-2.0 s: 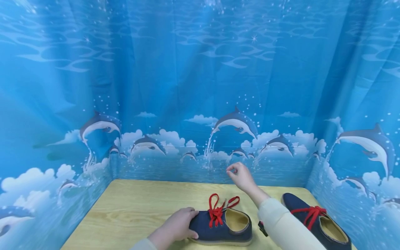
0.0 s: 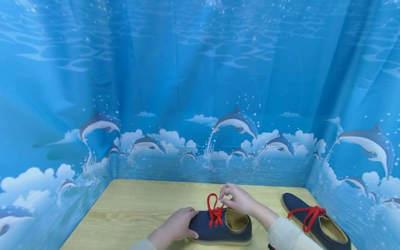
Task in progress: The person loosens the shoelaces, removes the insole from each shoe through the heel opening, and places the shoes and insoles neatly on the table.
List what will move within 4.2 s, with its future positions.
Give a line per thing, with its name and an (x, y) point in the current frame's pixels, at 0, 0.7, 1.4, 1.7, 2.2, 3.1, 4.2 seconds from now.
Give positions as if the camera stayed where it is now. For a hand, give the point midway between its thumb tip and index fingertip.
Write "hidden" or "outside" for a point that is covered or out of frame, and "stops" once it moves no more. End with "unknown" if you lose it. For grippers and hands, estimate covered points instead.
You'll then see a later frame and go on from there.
right hand: (219, 201) (218, 210) (220, 210) (220, 206) (220, 203) (223, 190) (239, 151)

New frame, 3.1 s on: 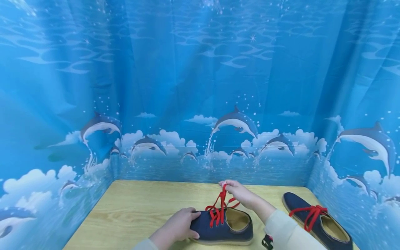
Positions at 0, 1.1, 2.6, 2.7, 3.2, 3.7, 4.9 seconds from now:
right hand: (223, 190) (239, 150) (235, 200) (233, 202) (231, 204) (241, 177) (242, 183)

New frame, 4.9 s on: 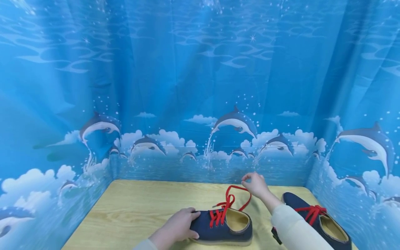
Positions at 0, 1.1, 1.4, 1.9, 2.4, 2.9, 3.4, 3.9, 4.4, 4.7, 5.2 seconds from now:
left hand: (200, 226) (200, 225) (200, 224) (200, 224) (200, 221) (201, 217) (200, 216) (197, 209) (199, 204) (201, 200) (202, 198)
right hand: (242, 183) (237, 199) (234, 204) (232, 212) (234, 214) (236, 216) (236, 217) (234, 217) stops

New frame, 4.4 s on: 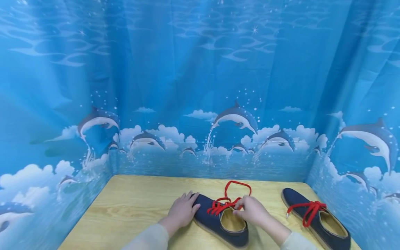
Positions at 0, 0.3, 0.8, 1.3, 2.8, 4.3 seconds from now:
left hand: (199, 200) (201, 196) (202, 194) (202, 197) (204, 191) (205, 212)
right hand: (234, 214) (233, 216) (233, 216) (231, 215) (224, 217) (223, 210)

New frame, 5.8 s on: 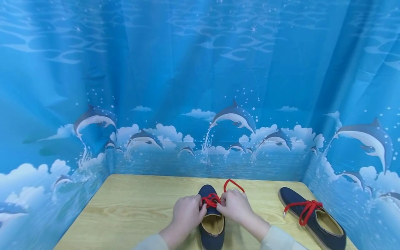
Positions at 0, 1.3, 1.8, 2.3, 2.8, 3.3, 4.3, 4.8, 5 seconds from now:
left hand: (202, 207) (196, 206) (193, 206) (194, 208) (202, 207) (203, 209) (199, 195) (202, 187) (202, 188)
right hand: (221, 207) (226, 203) (228, 204) (227, 205) (222, 205) (221, 208) (223, 210) (223, 215) (222, 217)

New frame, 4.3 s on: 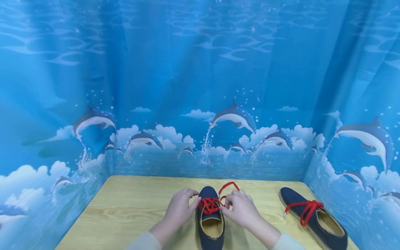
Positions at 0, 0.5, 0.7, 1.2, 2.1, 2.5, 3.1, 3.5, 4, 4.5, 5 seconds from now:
left hand: (200, 196) (203, 188) (203, 189) (206, 192) (200, 196) (200, 194) (200, 194) (196, 196) (193, 198) (195, 198) (192, 201)
right hand: (224, 211) (223, 216) (222, 218) (222, 223) (230, 216) (231, 215) (234, 217) (233, 212) (232, 206) (237, 207) (233, 205)

